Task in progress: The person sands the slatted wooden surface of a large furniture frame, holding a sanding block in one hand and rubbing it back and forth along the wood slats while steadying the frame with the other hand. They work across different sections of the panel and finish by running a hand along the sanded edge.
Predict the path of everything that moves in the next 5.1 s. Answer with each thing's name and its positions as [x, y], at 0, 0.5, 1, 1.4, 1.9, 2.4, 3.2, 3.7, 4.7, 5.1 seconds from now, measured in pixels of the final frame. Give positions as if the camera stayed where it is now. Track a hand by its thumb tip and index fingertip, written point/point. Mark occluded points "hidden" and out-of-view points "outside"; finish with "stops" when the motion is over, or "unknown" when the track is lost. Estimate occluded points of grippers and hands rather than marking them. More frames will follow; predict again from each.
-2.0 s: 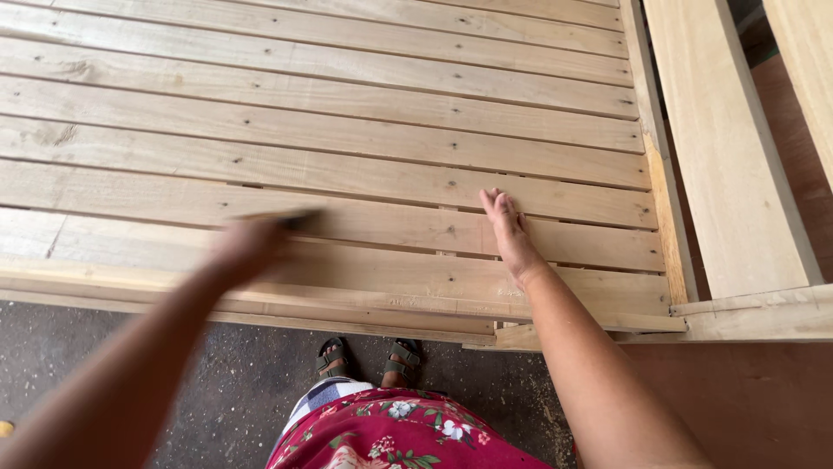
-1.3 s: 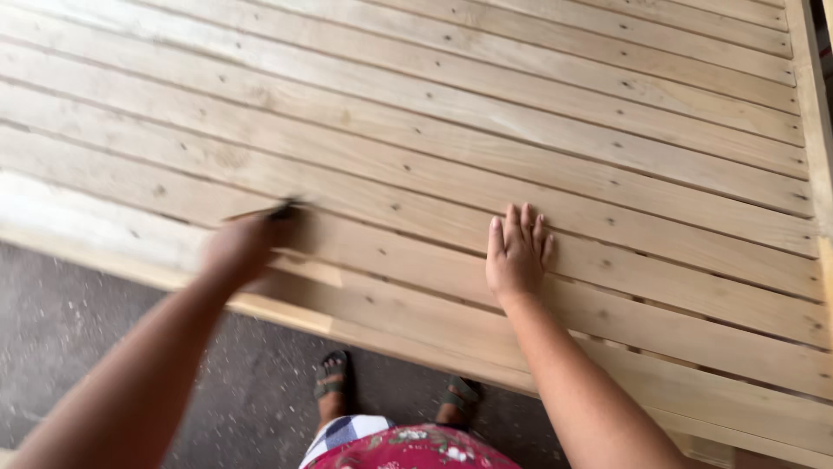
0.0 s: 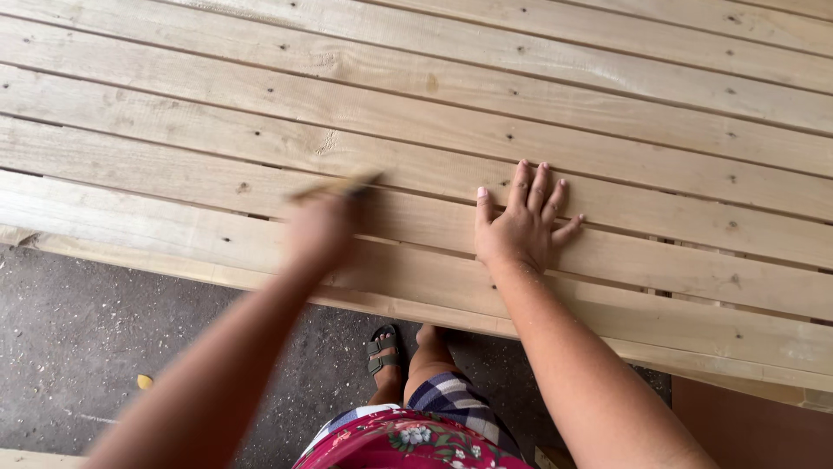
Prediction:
folded sandpaper piece: [341, 190] [193, 208] [403, 265] [285, 244] [199, 222] [400, 260] [414, 242] [361, 250] [391, 266] [403, 272]
left hand: [351, 200]/[348, 197] [230, 230]/[211, 243] [401, 287]/[379, 290] [304, 264]/[305, 264] [232, 235]/[213, 251] [402, 290]/[377, 282] [395, 283]/[421, 268] [345, 279]/[357, 278] [534, 329]/[559, 329] [376, 293]/[402, 296]
right hand: [485, 192]/[529, 161] [485, 193]/[528, 161] [484, 191]/[527, 160] [483, 191]/[527, 160] [483, 192]/[527, 160] [483, 191]/[527, 160] [483, 191]/[527, 159] [483, 190]/[526, 159] [543, 182]/[526, 169] [516, 238]/[534, 220]

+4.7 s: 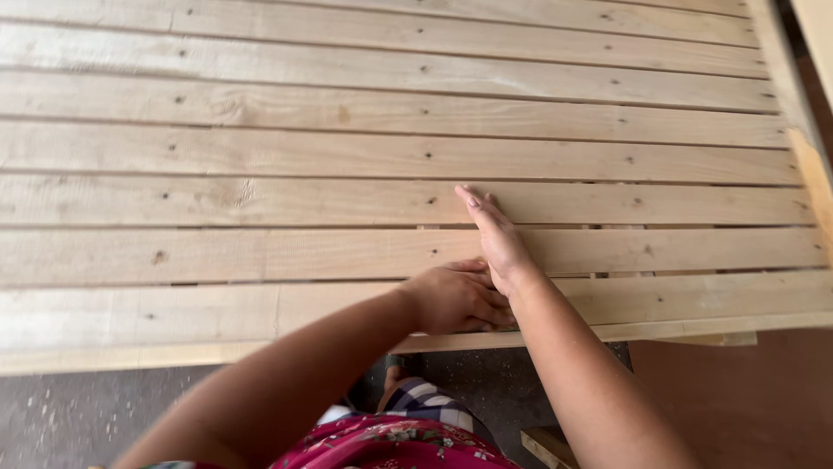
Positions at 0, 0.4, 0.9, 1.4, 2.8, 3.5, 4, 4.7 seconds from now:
folded sandpaper piece: [338, 301] [352, 305] [208, 318] [412, 302] [288, 318] [159, 206] [424, 227] [261, 216]
left hand: [487, 333]/[510, 327] [327, 332]/[355, 328] [187, 336]/[229, 328] [392, 331]/[429, 321] [261, 332]/[303, 318] [163, 221]/[177, 199] [401, 248]/[428, 222] [216, 201]/[244, 203]
right hand: [468, 193]/[451, 181] [454, 249]/[468, 228] [463, 261]/[502, 252] [461, 261]/[501, 249] [461, 269]/[493, 255] [430, 210]/[467, 176] [442, 194]/[468, 164] [291, 256]/[291, 227]

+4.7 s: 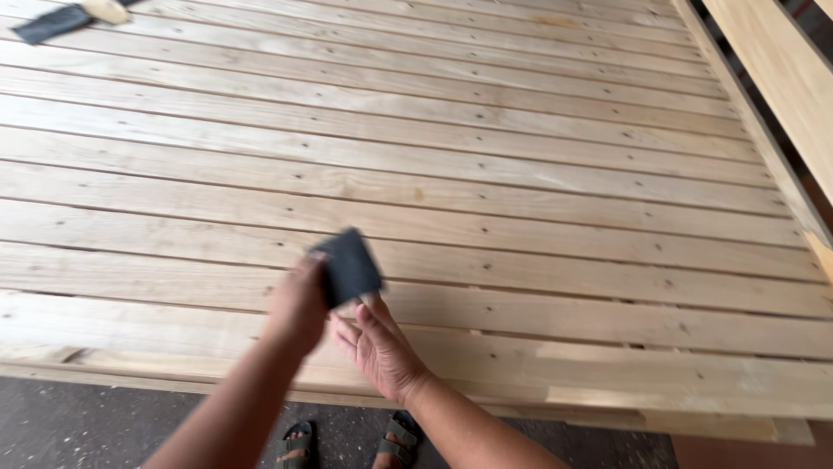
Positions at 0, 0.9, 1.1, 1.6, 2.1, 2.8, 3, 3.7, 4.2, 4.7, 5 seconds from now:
folded sandpaper piece: [346, 267] [350, 211] [371, 281] [346, 240] [352, 223] [343, 253] [338, 281] [311, 263] [290, 305] [290, 249] [401, 224]
left hand: [316, 252]/[334, 256] [235, 251]/[196, 228] stops
right hand: [370, 300]/[365, 280] [335, 242]/[336, 210] [358, 306]/[357, 270] [339, 263]/[347, 229] [345, 251]/[354, 219] [334, 284]/[344, 241] [332, 314]/[340, 268] [312, 287]/[310, 249] [298, 328]/[287, 290] [289, 276]/[281, 243] [396, 249]/[392, 221]

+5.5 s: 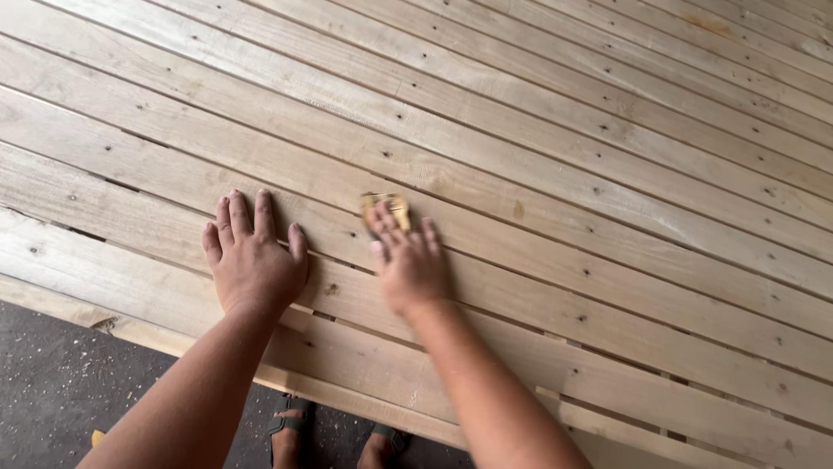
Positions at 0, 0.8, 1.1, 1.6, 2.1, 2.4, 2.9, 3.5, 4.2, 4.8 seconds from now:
folded sandpaper piece: [385, 215] [340, 207] [582, 253] [329, 191] [643, 291] [418, 230] [595, 293] [592, 241] [566, 231] [579, 242]
right hand: [384, 240]/[381, 205] [330, 235]/[337, 191] [550, 264]/[569, 235] [328, 220]/[338, 179] [602, 288]/[630, 263] [397, 260]/[401, 219] [563, 311]/[576, 280] [556, 241]/[576, 212] [528, 238]/[552, 210] [547, 247]/[569, 219]

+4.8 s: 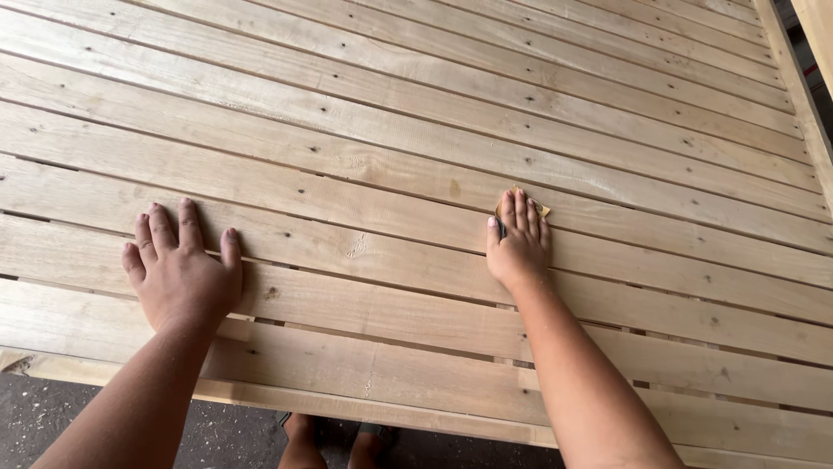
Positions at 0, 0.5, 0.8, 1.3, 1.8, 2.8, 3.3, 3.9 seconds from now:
folded sandpaper piece: [522, 212] [472, 250] [461, 225] [435, 192] [358, 252] [324, 183] [462, 185] [403, 183]
right hand: [492, 222]/[511, 191] [443, 267]/[461, 232] [422, 243]/[441, 207] [401, 209]/[419, 175] [331, 281]/[338, 236] [294, 218]/[295, 177] [432, 202]/[435, 169] [384, 207]/[388, 172]

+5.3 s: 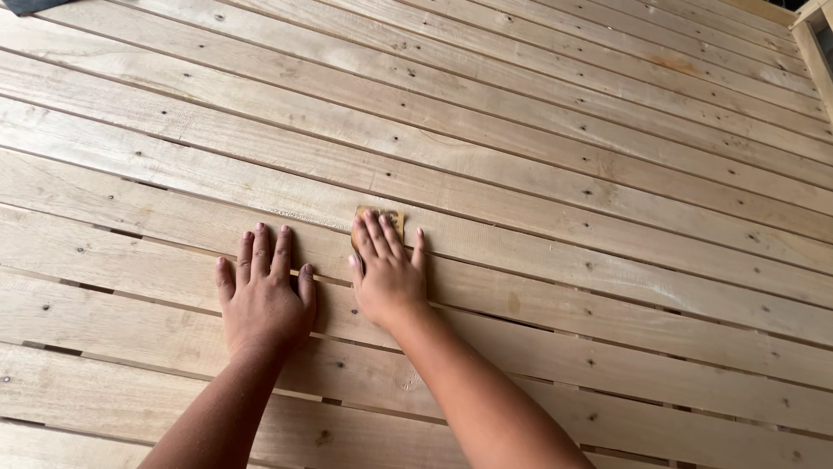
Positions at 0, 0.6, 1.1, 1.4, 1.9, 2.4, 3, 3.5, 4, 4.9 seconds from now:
folded sandpaper piece: [380, 227] [376, 231] [381, 229] [387, 316] [410, 313] [419, 306] [421, 283] [422, 277] [413, 286] [459, 268]
right hand: [353, 267]/[361, 230] [346, 271]/[356, 233] [354, 265]/[362, 229] [362, 345]/[364, 296] [388, 342]/[385, 297] [396, 335]/[396, 292] [401, 311]/[400, 273] [400, 303]/[404, 267] [393, 312]/[387, 282] [438, 300]/[442, 269]

